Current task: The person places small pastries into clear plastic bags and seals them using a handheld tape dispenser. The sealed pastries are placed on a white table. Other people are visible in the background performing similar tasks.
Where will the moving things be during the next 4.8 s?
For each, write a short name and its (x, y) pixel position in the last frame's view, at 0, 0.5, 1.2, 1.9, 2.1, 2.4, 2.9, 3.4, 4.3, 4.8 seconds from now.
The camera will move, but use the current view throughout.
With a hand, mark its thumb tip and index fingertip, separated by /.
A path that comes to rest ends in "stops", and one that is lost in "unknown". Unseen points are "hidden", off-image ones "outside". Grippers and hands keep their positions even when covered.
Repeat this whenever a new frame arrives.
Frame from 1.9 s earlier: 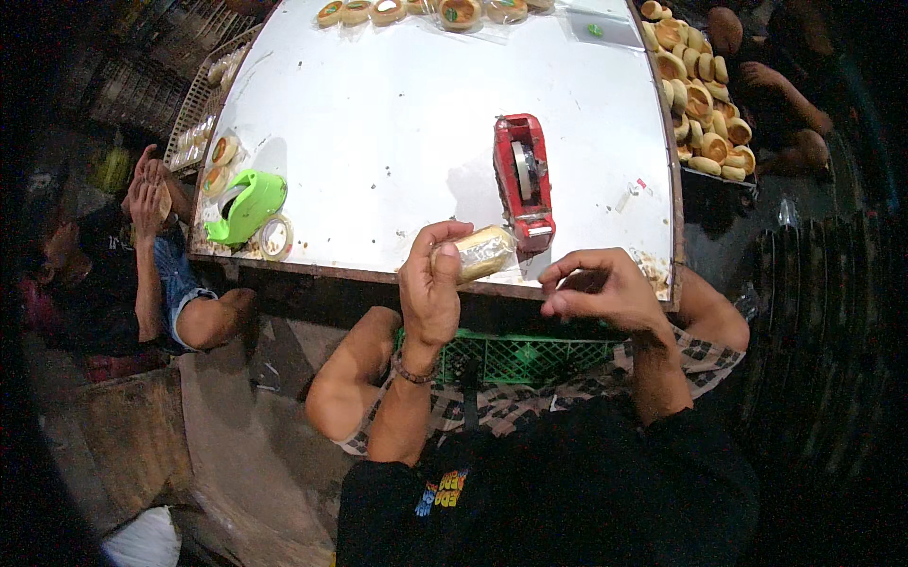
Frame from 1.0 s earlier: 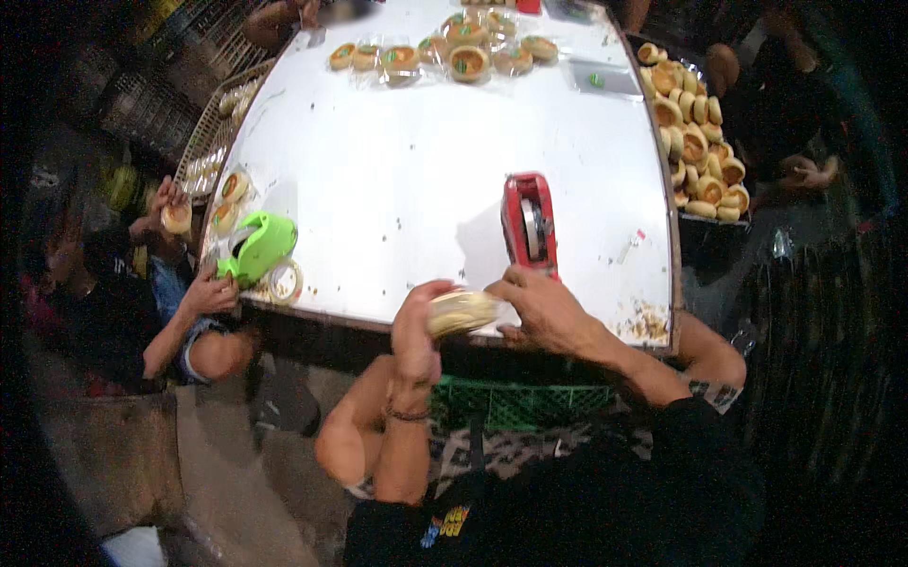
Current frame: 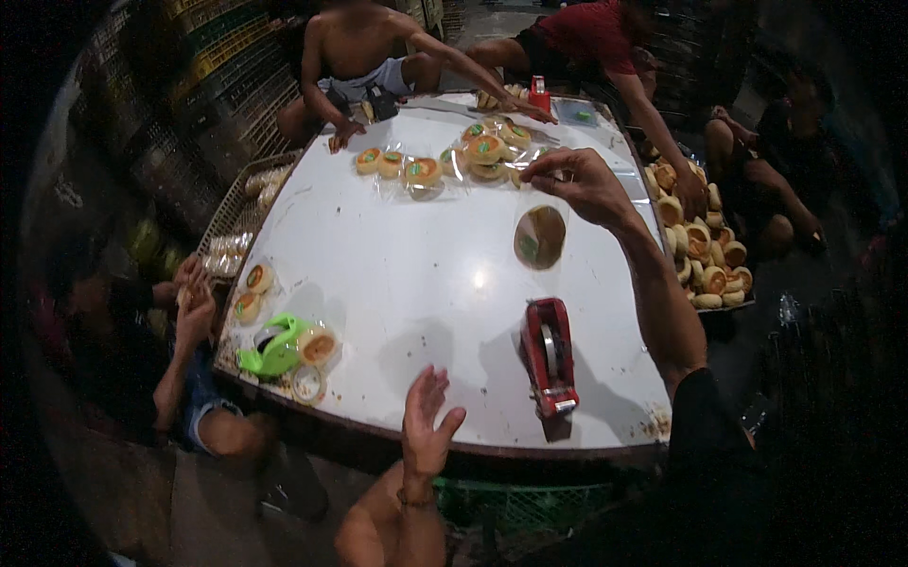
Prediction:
round pastry in clear bag: (539, 237) (513, 421) (536, 466) (543, 489) (550, 474) (545, 456) (555, 460) (563, 433) (548, 445) (513, 447)
left hand: (464, 408)/(427, 367) (540, 436)/(474, 366) (542, 479)/(527, 435) (540, 455)/(550, 455) (559, 457)/(555, 444) (557, 465)/(555, 447) (555, 461)/(560, 441) (572, 423)/(563, 398) (541, 439)/(536, 414) (482, 431)/(504, 422)
right hand: (534, 188)/(522, 178) (519, 386)/(475, 365) (548, 472)/(546, 386) (566, 477)/(557, 466) (575, 471)/(571, 462) (578, 446)/(600, 434) (584, 458)/(567, 444) (583, 430)/(580, 412) (578, 426)/(567, 417) (555, 372)/(560, 373)

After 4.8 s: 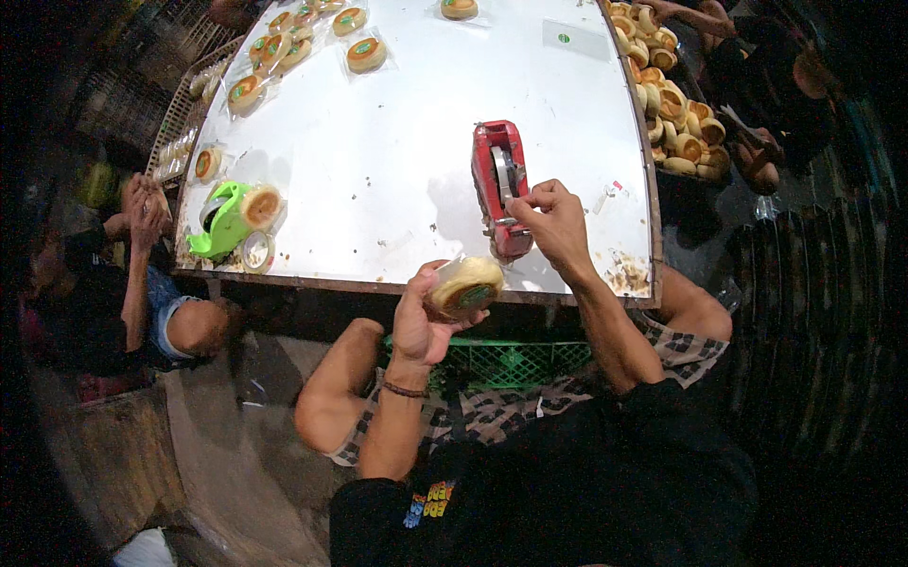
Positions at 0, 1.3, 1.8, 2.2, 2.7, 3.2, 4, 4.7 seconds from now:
round pastry in clear bag: (465, 288) (463, 264) (320, 210) (297, 197) stops
round pastry in clear bag: (366, 54) (366, 54) (366, 54) (366, 54) (377, 91) (410, 175) (437, 304) (473, 320)
left hand: (428, 268)/(454, 260) (437, 245)/(449, 235) (299, 230)/(339, 214) (398, 91)/(381, 70) (410, 125)/(390, 108) (409, 181)/(373, 168) (469, 329)/(436, 244) (483, 328)/(466, 271)
right hand: (509, 205)/(515, 208) (485, 290)/(474, 239) (475, 251)/(471, 192) (517, 228)/(514, 185) (529, 244)/(522, 207) (504, 271)/(490, 234) (475, 300)/(471, 289) (476, 309)/(480, 218)

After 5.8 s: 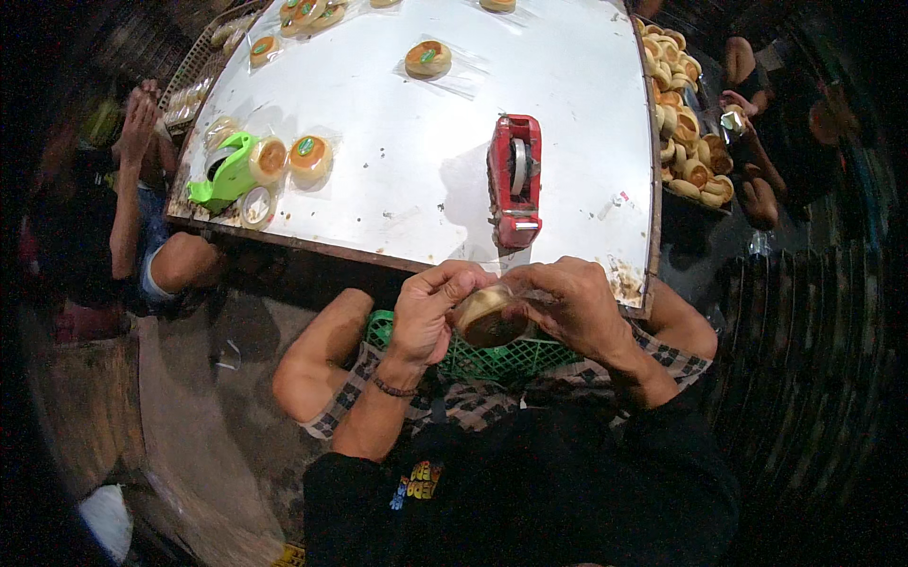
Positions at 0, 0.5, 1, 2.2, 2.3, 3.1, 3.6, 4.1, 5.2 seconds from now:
round pastry in clear bag: (491, 316) (504, 292) (514, 287) (551, 240) (547, 240) (481, 276) (453, 268) (498, 246) (332, 143)
left hand: (468, 277)/(484, 279) (509, 287)/(504, 266) (504, 278)/(503, 244) (525, 277)/(529, 264) (527, 275)/(522, 264) (447, 252)/(474, 249) (419, 247)/(446, 245) (458, 226)/(478, 227) (342, 189)/(373, 182)
right hand: (519, 307)/(513, 282) (529, 290)/(530, 271) (525, 288)/(525, 272) (547, 271)/(561, 249) (547, 268)/(558, 240) (515, 195)/(522, 208) (526, 247)/(531, 250) (574, 280)/(514, 273) (501, 256)/(502, 204)

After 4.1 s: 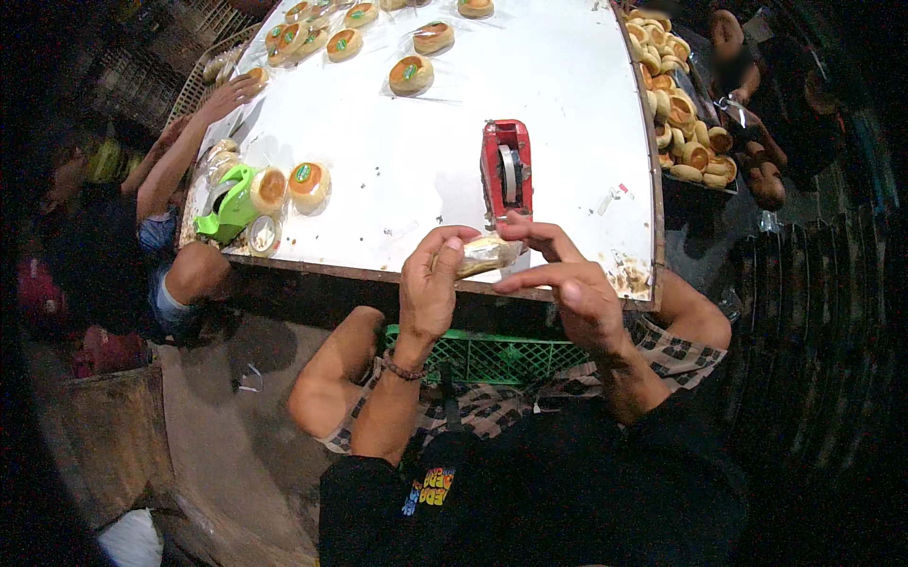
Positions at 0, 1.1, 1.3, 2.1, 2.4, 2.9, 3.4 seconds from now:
round pastry in clear bag: (484, 255) (329, 171) stops
round pastry in clear bag: (410, 75) (410, 75) (410, 75) (469, 199) (466, 230) (471, 250) (478, 278)
left hand: (450, 238)/(473, 236) (342, 211)/(372, 201) (450, 139)/(450, 126) (492, 233)/(415, 141) (493, 257)/(410, 176) (489, 280)/(425, 196) (483, 298)/(462, 236)
right hand: (564, 281)/(507, 279) (500, 262)/(494, 211) (508, 260)/(501, 215) (473, 237)/(489, 175) (475, 280)/(485, 191) (466, 303)/(503, 177) (484, 309)/(504, 182)

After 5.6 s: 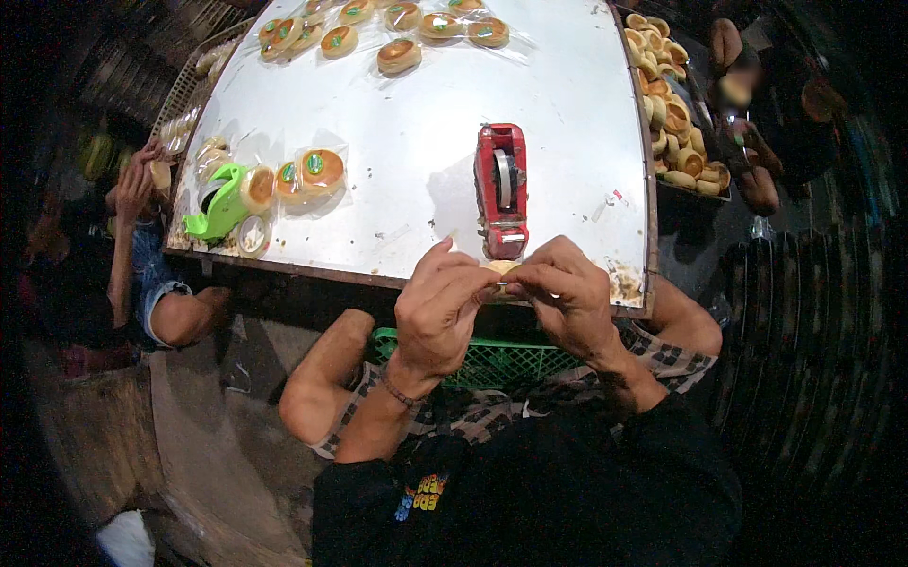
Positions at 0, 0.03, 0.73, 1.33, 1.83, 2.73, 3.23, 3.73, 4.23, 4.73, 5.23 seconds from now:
round pastry in clear bag: (501, 275) (500, 273) (516, 240) (498, 270) (458, 276) (474, 268) (457, 267) (351, 157) stops
round pastry in clear bag: (399, 57) (399, 57) (399, 57) (399, 57) (399, 57) (399, 57) (399, 57) (399, 57) (400, 59) (408, 238) (424, 308)
left hand: (488, 280)/(495, 259) (489, 277)/(496, 260) (513, 265)/(522, 246) (487, 261)/(494, 244) (423, 258)/(449, 248) (449, 252)/(461, 235) (432, 251)/(445, 231) (400, 155)/(411, 158) (396, 57)/(401, 49) (376, 203)/(407, 158) (413, 289)/(388, 209)
right hand: (519, 283)/(509, 264) (521, 281)/(511, 261) (529, 260)/(532, 241) (525, 257)/(511, 247) (508, 203)/(508, 209) (529, 251)/(475, 240) (468, 288)/(460, 241) (500, 257)/(497, 213) (515, 251)/(512, 217) (456, 245)/(457, 212) (479, 287)/(485, 271)

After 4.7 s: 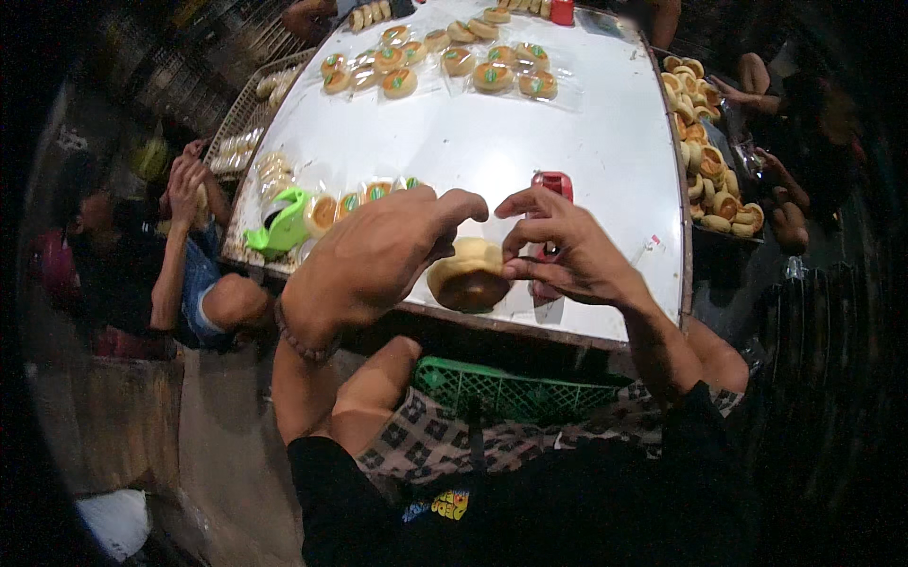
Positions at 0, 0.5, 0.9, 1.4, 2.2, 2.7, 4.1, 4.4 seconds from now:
round pastry in clear bag: (470, 275) (478, 337) (561, 329) (550, 343) (547, 365) (561, 341) (559, 269) (560, 284)
left hand: (443, 243)/(473, 206) (469, 321)/(454, 249) (556, 338)/(538, 258) (548, 356)/(543, 298) (530, 320)/(547, 328) (564, 336)/(557, 314) (558, 297)/(562, 278) (556, 309)/(551, 295)
right hand: (509, 285)/(511, 256) (527, 323)/(533, 309) (569, 306)/(582, 287) (554, 330)/(573, 244) (572, 355)/(558, 334) (580, 322)/(600, 303) (569, 293)/(574, 279) (575, 304)/(581, 276)

